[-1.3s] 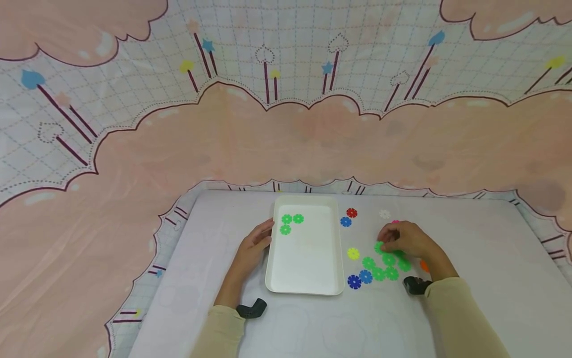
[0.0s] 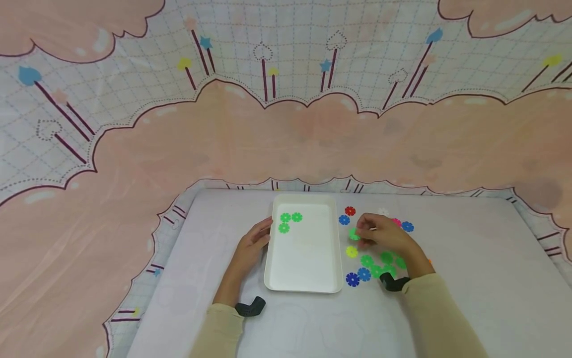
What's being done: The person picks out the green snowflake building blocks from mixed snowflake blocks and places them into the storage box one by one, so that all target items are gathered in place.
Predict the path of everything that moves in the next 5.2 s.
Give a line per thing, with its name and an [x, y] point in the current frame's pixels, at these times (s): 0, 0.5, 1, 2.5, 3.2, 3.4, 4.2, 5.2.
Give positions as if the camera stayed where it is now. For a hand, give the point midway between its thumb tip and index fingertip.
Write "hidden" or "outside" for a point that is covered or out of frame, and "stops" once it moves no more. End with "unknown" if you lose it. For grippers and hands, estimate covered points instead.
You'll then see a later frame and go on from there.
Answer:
green snowflake block: [354, 234] [339, 227] [320, 221] [296, 227] stops
right hand: [350, 232] [336, 226] [317, 219] [295, 226] stops

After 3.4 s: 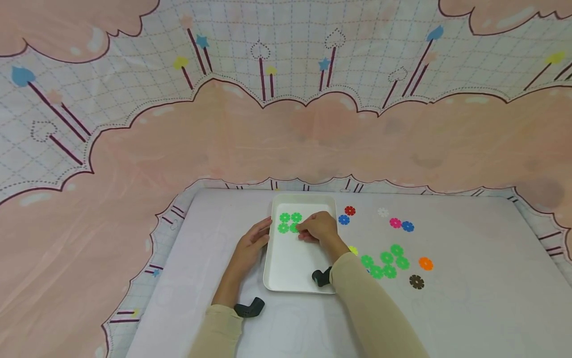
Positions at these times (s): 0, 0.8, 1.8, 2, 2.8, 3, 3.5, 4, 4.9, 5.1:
right hand: [294, 226] [294, 226] [293, 225] [294, 224] [324, 222] [337, 225] [365, 239] [384, 247] [390, 249] [389, 246]

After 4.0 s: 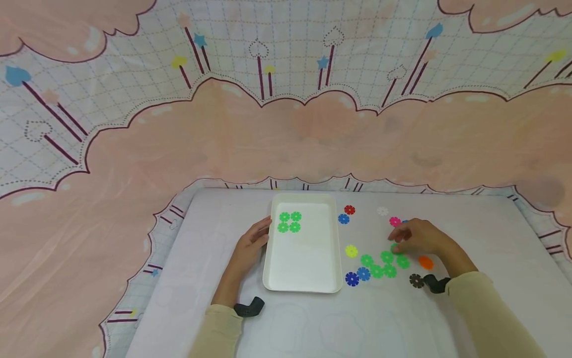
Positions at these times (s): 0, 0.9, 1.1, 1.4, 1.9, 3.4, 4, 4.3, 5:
green snowflake block: [396, 250] [397, 248] [396, 246] [395, 244] [395, 240] [337, 224] [309, 225] [299, 228] [285, 238]
right hand: [384, 247] [390, 248] [389, 245] [388, 242] [389, 238] [332, 221] [305, 224] [294, 228] [283, 237]

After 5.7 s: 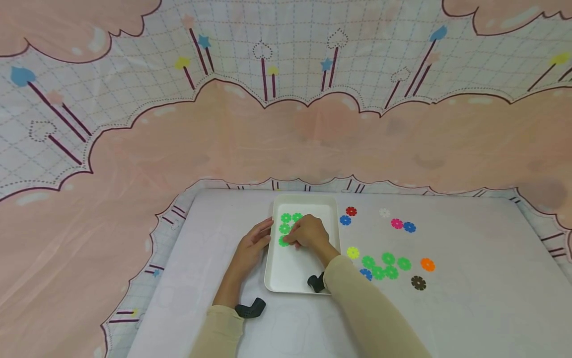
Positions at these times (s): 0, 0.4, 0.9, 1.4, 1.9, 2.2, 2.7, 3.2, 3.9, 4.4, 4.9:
right hand: [281, 239] [281, 239] [282, 239] [282, 239] [282, 238] [284, 235] [295, 227] [320, 218] [359, 226] [375, 244] [379, 256]

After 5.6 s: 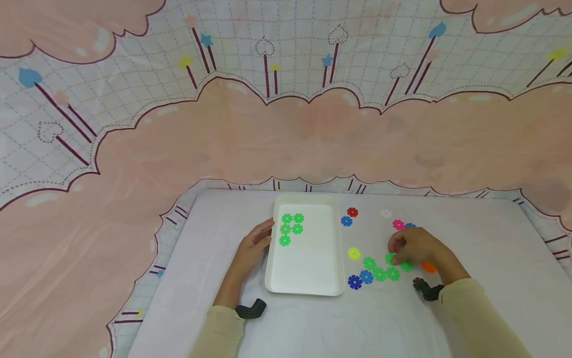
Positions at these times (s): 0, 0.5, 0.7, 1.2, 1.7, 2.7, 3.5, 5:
green snowflake block: [391, 259] [390, 249] [389, 242] [375, 232] [349, 229] [310, 233] [301, 237] [300, 237]
right hand: [384, 258] [383, 249] [380, 243] [366, 231] [341, 229] [304, 231] [297, 236] [297, 239]

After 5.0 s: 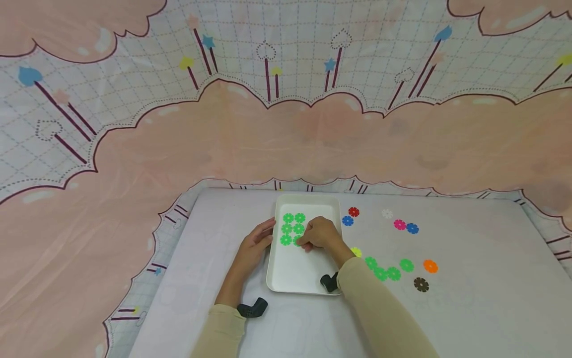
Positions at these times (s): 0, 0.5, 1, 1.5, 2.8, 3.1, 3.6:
right hand: [296, 241] [296, 241] [295, 240] [301, 234] [372, 245] [386, 254] [395, 262]

